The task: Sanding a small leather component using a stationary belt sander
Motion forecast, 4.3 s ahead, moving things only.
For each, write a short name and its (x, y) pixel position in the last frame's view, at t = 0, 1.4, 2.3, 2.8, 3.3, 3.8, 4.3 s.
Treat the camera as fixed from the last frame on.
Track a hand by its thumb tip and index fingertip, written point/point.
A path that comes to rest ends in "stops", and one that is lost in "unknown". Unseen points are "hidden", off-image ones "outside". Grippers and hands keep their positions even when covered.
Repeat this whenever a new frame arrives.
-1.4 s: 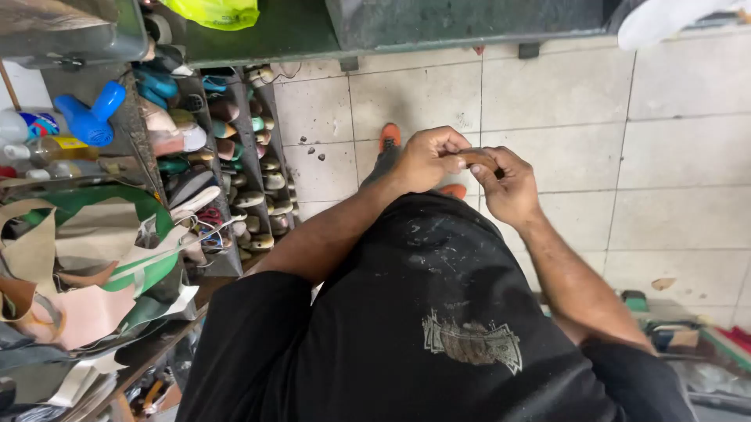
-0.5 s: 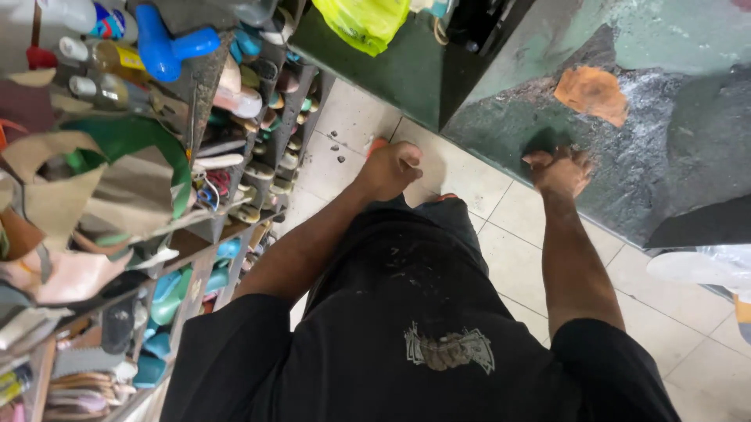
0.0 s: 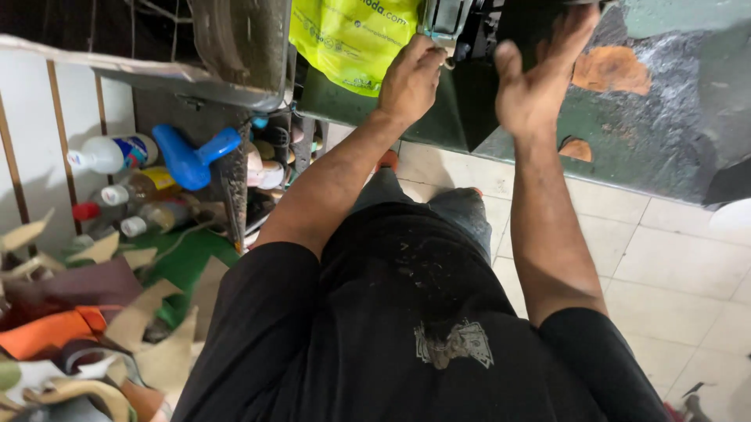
small tan half-round leather piece: (575, 150) (586, 152) (690, 183) (720, 186) outside outside outside
left hand: (437, 67)/(440, 54) (468, 54)/(479, 13) (691, 183)/(701, 181) (704, 187)/(727, 171) outside outside outside
right hand: (507, 47)/(595, 11) (595, 163)/(599, 153) (725, 189)/(726, 198) outside outside outside outside

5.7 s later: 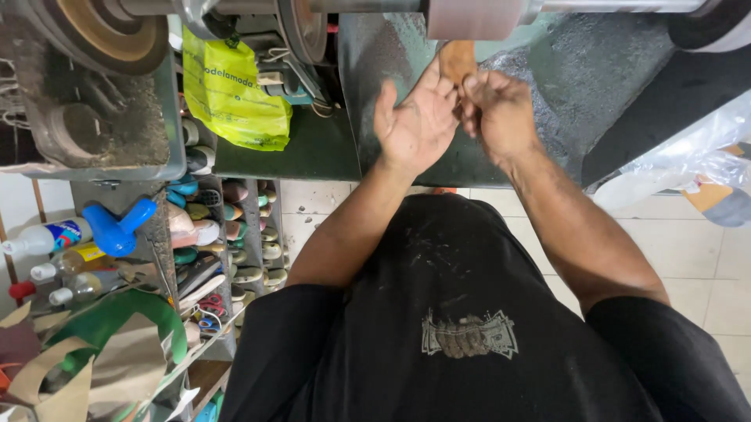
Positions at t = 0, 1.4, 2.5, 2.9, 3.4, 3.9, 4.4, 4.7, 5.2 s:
small tan half-round leather piece: (458, 60) (453, 43) (460, 55) (462, 47) (453, 63) (453, 45) (457, 49) (444, 79) (440, 72)
left hand: (386, 82)/(455, 51) (388, 45)/(456, 32) (386, 54)/(470, 46) (395, 37)/(471, 38) (375, 73)/(451, 47) (389, 50)/(458, 38) (391, 60)/(459, 36) (440, 105)/(447, 87) (427, 93)/(425, 79)
right hand: (473, 78)/(465, 99) (463, 45)/(458, 64) (469, 71)/(466, 93) (472, 53)/(470, 72) (465, 80)/(464, 102) (464, 46)/(459, 66) (462, 57)/(463, 80) (444, 108)/(442, 116) (420, 117)/(430, 59)

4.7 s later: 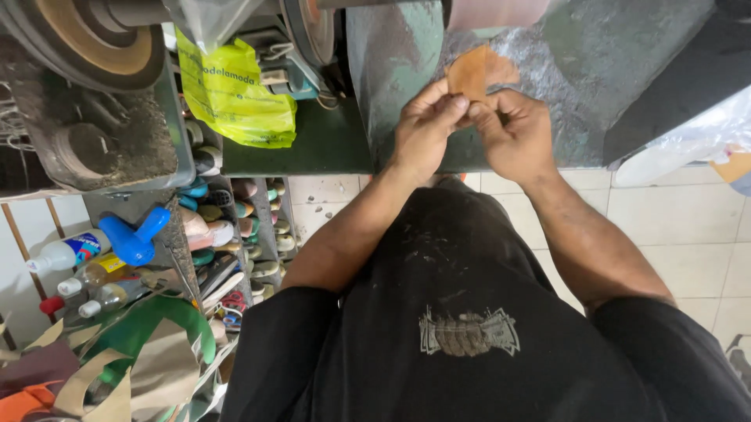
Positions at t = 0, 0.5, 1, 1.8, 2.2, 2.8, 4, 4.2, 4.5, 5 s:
small tan half-round leather piece: (468, 73) (463, 65) (471, 41) (476, 62) (483, 39) (486, 52) (492, 36) (486, 53) (483, 43) (494, 40)
left hand: (464, 100)/(470, 79) (448, 86)/(444, 71) (463, 52)/(452, 40) (471, 83)/(460, 75) (480, 50)/(470, 37) (480, 76)/(476, 68) (485, 46)/(480, 34) (485, 77)/(481, 68) (480, 58)/(477, 47) (490, 53)/(486, 40)
right hand: (470, 104)/(467, 114) (446, 118)/(453, 53) (467, 91)/(479, 59) (469, 135)/(494, 59) (477, 91)/(466, 44) (477, 119)/(474, 57) (493, 93)/(485, 44) (483, 127)/(476, 71) (485, 110)/(473, 42) (486, 102)/(488, 55)

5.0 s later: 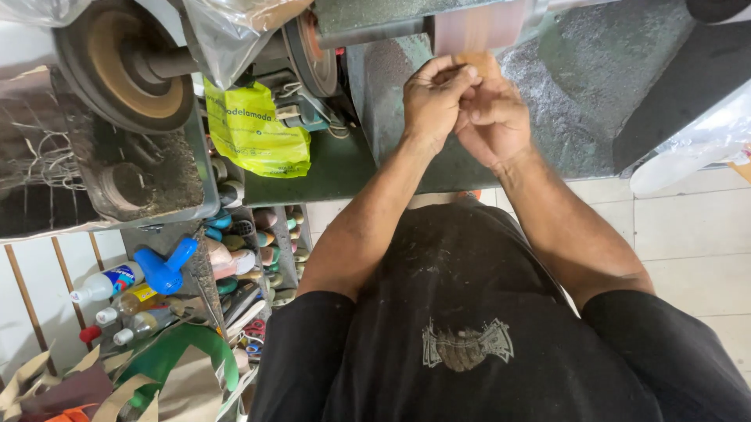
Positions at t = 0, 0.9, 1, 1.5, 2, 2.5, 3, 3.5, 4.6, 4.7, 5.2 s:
small tan half-round leather piece: (474, 61) (491, 57) (491, 59) (484, 60) (481, 61) (478, 114) (480, 113) (476, 77) (472, 75) (471, 81) (474, 60)
left hand: (474, 72)/(469, 61) (488, 61)/(483, 56) (489, 69)/(484, 58) (485, 75)/(482, 65) (486, 77)/(483, 68) (463, 119)/(463, 106) (463, 114)/(466, 103) (465, 116)/(493, 60) (476, 122)/(493, 63) (472, 129)/(491, 72) (478, 98)/(491, 58)
right hand: (471, 116)/(467, 74) (494, 102)/(476, 63) (491, 114)/(477, 58) (482, 113)/(474, 63) (489, 114)/(473, 55) (509, 117)/(501, 121) (498, 124)/(497, 120) (496, 90)/(487, 109) (488, 90)/(488, 118) (489, 101)/(487, 128) (488, 63)/(478, 76)

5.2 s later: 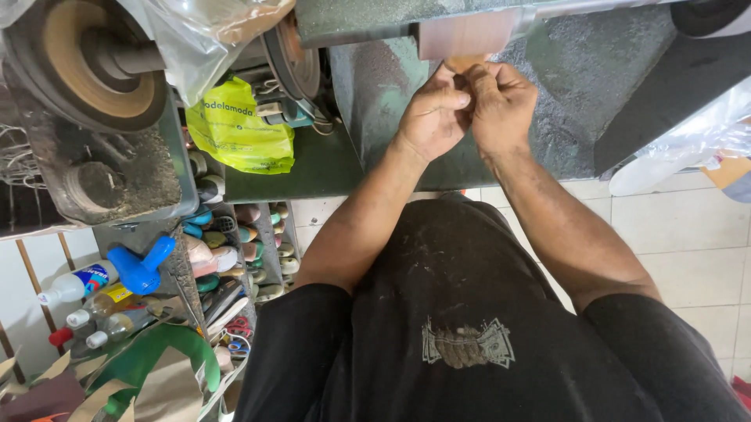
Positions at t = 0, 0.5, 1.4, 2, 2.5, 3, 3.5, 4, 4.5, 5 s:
small tan half-round leather piece: (464, 62) (463, 69) (467, 63) (465, 131) (468, 131) (454, 124) (469, 70) (469, 80) (457, 67) (458, 67)
left hand: (467, 101)/(480, 60) (468, 111)/(487, 59) (470, 103)/(476, 73) (443, 121)/(444, 114) (441, 142)/(438, 149) (436, 145)/(444, 151) (458, 84)/(464, 100) (460, 101)/(462, 123) (450, 80)/(453, 100) (449, 82)/(456, 100)
right hand: (477, 66)/(467, 79) (478, 81)/(470, 97) (479, 65)/(467, 75) (486, 122)/(492, 134) (480, 121)/(492, 128) (464, 121)/(466, 111) (473, 114)/(457, 91) (467, 142)/(450, 98) (464, 116)/(435, 68) (461, 131)/(442, 79)

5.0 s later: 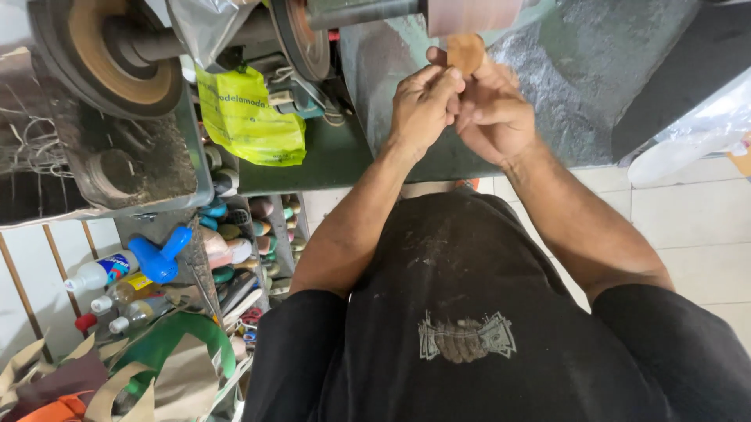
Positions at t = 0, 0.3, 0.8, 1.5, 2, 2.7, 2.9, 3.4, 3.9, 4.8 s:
small tan half-round leather piece: (465, 54) (465, 44) (469, 102) (477, 63) (471, 49) (474, 111) (480, 112) (474, 97) (477, 61) (476, 60)
left hand: (457, 71)/(465, 89) (456, 50)/(464, 63) (445, 110)/(436, 122) (462, 107)/(488, 52) (476, 82)/(470, 70) (452, 121)/(451, 115) (455, 118)/(454, 113) (473, 118)/(476, 127) (468, 65)/(470, 84) (467, 71)/(471, 82)
right hand: (468, 117)/(449, 64) (476, 93)/(464, 70) (474, 112)/(478, 106) (487, 72)/(481, 92) (482, 49)/(473, 63) (491, 115)/(498, 110) (496, 119)/(501, 117) (483, 117)/(490, 124) (467, 106)/(454, 59) (469, 111)/(457, 61)

